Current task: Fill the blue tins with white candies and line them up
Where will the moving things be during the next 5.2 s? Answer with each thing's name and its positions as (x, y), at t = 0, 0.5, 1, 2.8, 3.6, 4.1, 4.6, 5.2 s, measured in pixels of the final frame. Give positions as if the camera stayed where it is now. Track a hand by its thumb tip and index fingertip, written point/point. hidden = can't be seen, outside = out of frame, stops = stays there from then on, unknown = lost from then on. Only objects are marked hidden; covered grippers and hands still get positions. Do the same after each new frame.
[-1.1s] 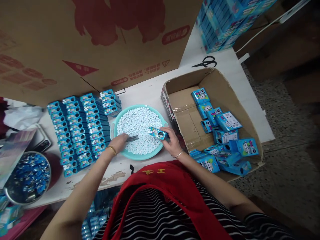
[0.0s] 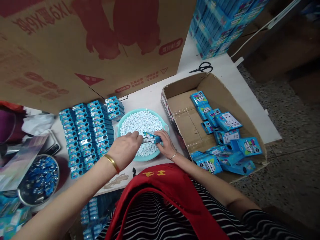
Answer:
metal scoop: (147, 139) (145, 135) (102, 119) hidden (157, 138) (161, 135) (167, 125) (170, 122)
teal basket of white candies: (142, 134) (142, 134) (142, 138) (162, 122) stops
shallow cardboard box: (214, 127) (214, 127) (214, 127) (232, 130) (243, 115) (239, 114) stops
blue candy tin: (153, 137) (144, 140) (105, 124) (117, 119) stops
blue candy tin: hidden hidden hidden hidden hidden (235, 126) (217, 123) (192, 119)
left hand: (136, 142)/(138, 144) (137, 144)/(140, 134) (103, 125)/(102, 123) unknown
right hand: (158, 142)/(153, 135) (146, 142)/(144, 132) (151, 114)/(154, 117) (194, 128)/(202, 120) (211, 131)/(207, 122) (232, 135)/(235, 120) unknown

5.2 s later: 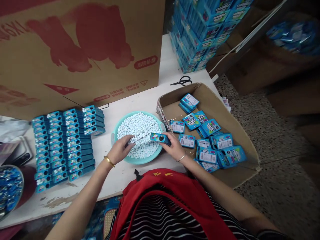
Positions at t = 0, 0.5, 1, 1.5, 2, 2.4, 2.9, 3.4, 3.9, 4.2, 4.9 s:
metal scoop: (140, 139) (147, 141) (134, 137) (139, 138) (144, 139) (129, 137) (145, 139) (138, 142) (144, 141) (134, 143) (138, 141)
blue candy tin: (159, 138) (151, 140) (158, 138) (156, 142) (149, 141) (151, 138) (155, 143) (150, 141) (148, 142) (155, 139) (153, 143)
left hand: (135, 144)/(136, 138) (137, 145)/(141, 144) (132, 141)/(134, 139) (136, 141)/(137, 137) (134, 145)/(138, 141) (124, 142)/(125, 140) (145, 142)/(146, 138) (131, 146)/(134, 142) (133, 144)/(135, 145) (130, 145)/(133, 144) (134, 144)/(136, 140)
right hand: (160, 143)/(160, 136) (155, 144)/(150, 138) (160, 143)/(160, 136) (157, 147)/(158, 140) (154, 145)/(148, 139) (156, 142)/(153, 137) (158, 147)/(158, 141) (153, 145)/(151, 139) (153, 145)/(148, 140) (157, 143)/(156, 137) (156, 147)/(156, 141)

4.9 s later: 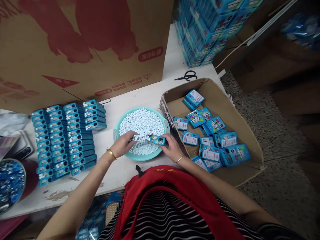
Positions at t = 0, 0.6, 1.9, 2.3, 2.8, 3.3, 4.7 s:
metal scoop: (142, 137) (150, 142) (96, 125) (139, 141) (146, 135) (146, 137) (139, 135)
blue candy tin: (157, 139) (151, 140) (102, 126) (100, 128) stops
blue candy tin: hidden hidden (188, 116) (173, 141) (167, 139) (154, 136) (154, 137)
left hand: (137, 141)/(139, 137) (138, 146)/(141, 147) (100, 131)/(100, 128) (136, 145)/(136, 145) (144, 138)/(144, 136) (138, 142)/(139, 141) (133, 140)/(135, 137)
right hand: (160, 144)/(160, 138) (156, 145)/(152, 139) (184, 119)/(196, 104) (173, 136)/(168, 134) (166, 142)/(169, 135) (159, 141)/(154, 133) (154, 141)/(154, 134)

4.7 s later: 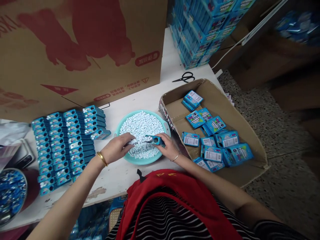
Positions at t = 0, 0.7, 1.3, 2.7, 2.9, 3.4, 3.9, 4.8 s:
metal scoop: (140, 139) (148, 140) (145, 137) (134, 126) (144, 129) (141, 135) (151, 145) (100, 131)
blue candy tin: (154, 140) (151, 140) (161, 140) (156, 141) (156, 143) (156, 144) (152, 144) (107, 133)
left hand: (134, 144)/(135, 141) (135, 145)/(140, 142) (145, 141)/(147, 139) (130, 128)/(134, 129) (141, 134)/(145, 132) (138, 140)/(139, 136) (140, 147)/(144, 146) (104, 138)/(100, 135)
right hand: (155, 144)/(155, 138) (157, 144)/(152, 137) (163, 145)/(163, 137) (159, 145)/(158, 138) (159, 147)/(157, 140) (157, 148)/(157, 141) (154, 147)/(150, 141) (188, 119)/(197, 114)

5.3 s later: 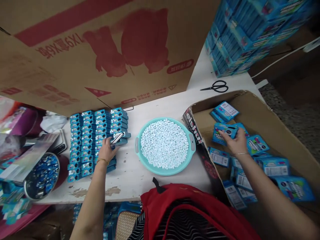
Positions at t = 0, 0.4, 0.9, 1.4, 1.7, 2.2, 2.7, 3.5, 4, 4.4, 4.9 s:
metal scoop: (118, 139) (155, 155) (162, 151) (171, 147) (170, 150) (174, 150) (174, 151) (174, 151) (156, 139) (168, 143) (171, 151)
blue candy tin: (225, 133) (211, 148) (197, 158) (194, 152) (184, 148) (178, 149) (187, 154) (176, 151) (183, 152) (183, 157) (178, 150)
left hand: (117, 145)/(113, 139) (150, 158)/(151, 158) (163, 154)/(164, 153) (163, 153)/(164, 149) (163, 156)/(164, 152) (162, 152)/(163, 152) (166, 146)/(169, 143) (164, 154)/(166, 151) (153, 142)/(154, 141) (167, 146)/(167, 143) (163, 153)/(163, 153)
right hand: (219, 132)/(228, 131) (213, 147)/(215, 139) (197, 161)/(200, 151) (192, 156)/(196, 147) (187, 153)/(184, 144) (184, 154)/(179, 146) (189, 160)/(189, 152) (179, 156)/(175, 148) (186, 157)/(185, 149) (186, 163)/(186, 155) (181, 155)/(179, 147)

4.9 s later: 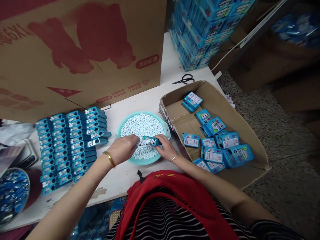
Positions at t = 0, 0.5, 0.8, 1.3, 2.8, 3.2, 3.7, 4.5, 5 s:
metal scoop: (144, 142) (133, 142) (146, 141) (141, 141) (147, 141) (141, 145) (146, 143) (98, 145) (135, 148)
blue candy tin: (151, 141) (156, 140) (161, 137) (159, 135) (162, 142) (153, 142) (146, 150) (103, 148) (99, 148)
blue candy tin: (191, 140) (191, 140) (191, 140) (191, 140) (191, 140) (191, 140) (191, 140) (191, 131) (171, 151)
left hand: (136, 146)/(137, 146) (128, 145)/(130, 145) (146, 145)/(148, 143) (135, 146)/(136, 142) (145, 142)/(145, 142) (136, 150)/(137, 148) (143, 154)/(143, 144) (97, 149)/(96, 148) (131, 152)/(133, 150)
right hand: (155, 145)/(152, 139) (159, 145)/(158, 138) (162, 142)/(164, 135) (160, 140)/(161, 134) (165, 148)/(166, 140) (155, 147)/(154, 140) (150, 153)/(149, 143) (186, 138)/(195, 122) (170, 145)/(170, 142)

